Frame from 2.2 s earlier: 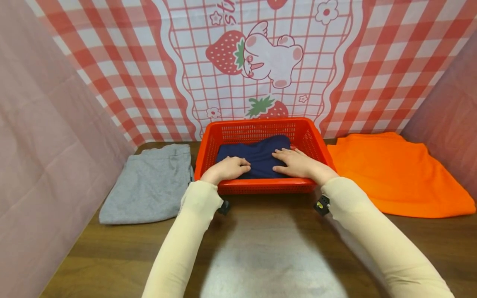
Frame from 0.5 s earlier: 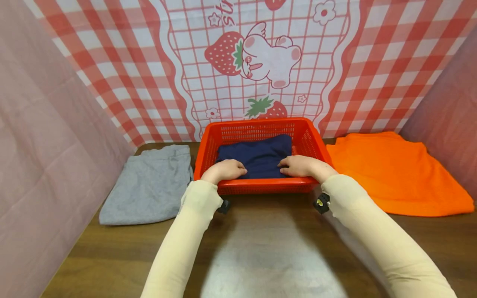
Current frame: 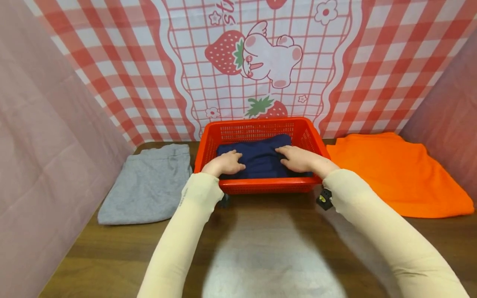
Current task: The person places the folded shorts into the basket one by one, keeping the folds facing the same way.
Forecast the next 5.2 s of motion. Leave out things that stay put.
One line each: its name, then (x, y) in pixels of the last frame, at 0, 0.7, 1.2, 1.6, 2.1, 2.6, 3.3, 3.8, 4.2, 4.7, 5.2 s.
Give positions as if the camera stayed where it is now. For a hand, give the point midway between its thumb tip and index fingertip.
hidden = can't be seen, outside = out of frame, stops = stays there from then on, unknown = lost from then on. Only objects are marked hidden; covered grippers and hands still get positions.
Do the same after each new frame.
left hand: (249, 159) (246, 166) (248, 174) (248, 173) (240, 172) (240, 169) (244, 164) (248, 162) (250, 163) (260, 161) (276, 165)
right hand: (282, 154) (287, 169) (283, 176) unknown

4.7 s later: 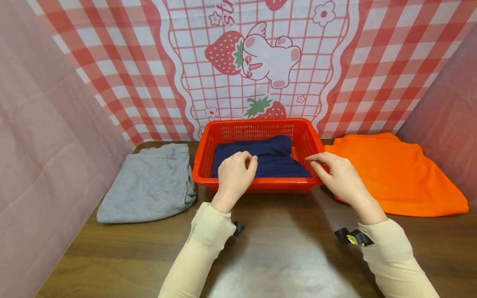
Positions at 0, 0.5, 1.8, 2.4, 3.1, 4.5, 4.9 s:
left hand: (259, 160) (274, 164) (296, 178) (304, 186) (322, 203) (336, 206) (343, 203)
right hand: (313, 161) (324, 157) (351, 151) (360, 151) (371, 155) (394, 165) (403, 166)

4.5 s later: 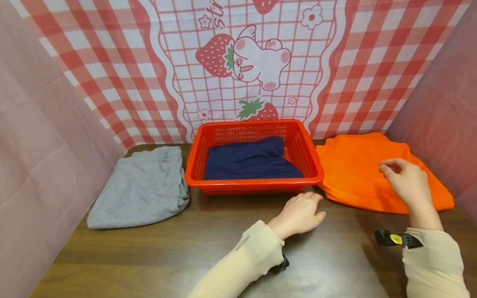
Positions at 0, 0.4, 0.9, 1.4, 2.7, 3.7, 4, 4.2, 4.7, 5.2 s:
orange folded shorts: (378, 171) (378, 171) (378, 171) (378, 171) (378, 171) (378, 171) (377, 172) (376, 173) (377, 178) (377, 186)
left hand: (327, 205) (334, 202) (336, 197) (337, 195) (338, 186) (340, 194) (340, 195) (340, 196) (341, 197) (342, 199)
right hand: (382, 164) (390, 165) (402, 168) (409, 176) (405, 180) (423, 188) (427, 191) (429, 191) (436, 193) (445, 197)

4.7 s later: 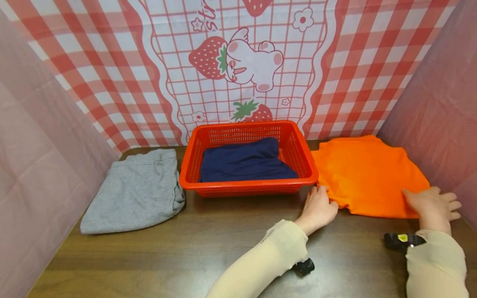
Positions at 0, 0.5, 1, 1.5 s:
orange folded shorts: (369, 177) (370, 185) stops
right hand: (427, 191) (436, 194) (439, 196) (417, 190)

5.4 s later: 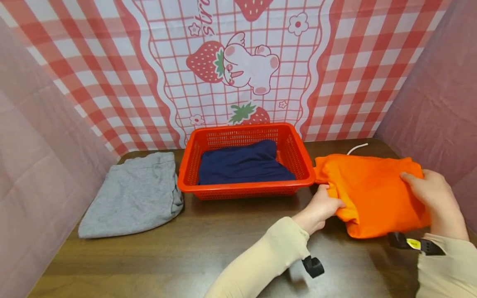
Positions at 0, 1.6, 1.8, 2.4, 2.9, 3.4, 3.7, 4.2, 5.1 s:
orange folded shorts: (376, 193) (371, 199) (371, 199) (374, 201) (378, 194) (383, 187) (383, 180) (377, 172) (358, 162)
left hand: (343, 196) (341, 201) (342, 197) (342, 197) (346, 190) (348, 183) (348, 178) (342, 170) (318, 156)
right hand: (411, 174) (412, 184) (411, 183) (411, 178) (413, 169) (418, 160) (421, 155) (420, 149) (397, 136)

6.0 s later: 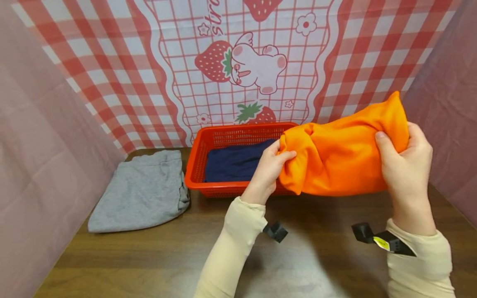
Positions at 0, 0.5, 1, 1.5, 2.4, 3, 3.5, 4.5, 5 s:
orange folded shorts: (344, 153) (321, 151) (303, 150) (284, 149) (259, 152) (253, 149) (251, 155) (252, 157) (251, 159)
left hand: (300, 145) (282, 144) (267, 141) (253, 140) (230, 143) (225, 142) (224, 150) (222, 164) (221, 164)
right hand: (385, 128) (361, 129) (343, 128) (323, 126) (294, 133) (287, 133) (285, 143) (288, 152) (288, 157)

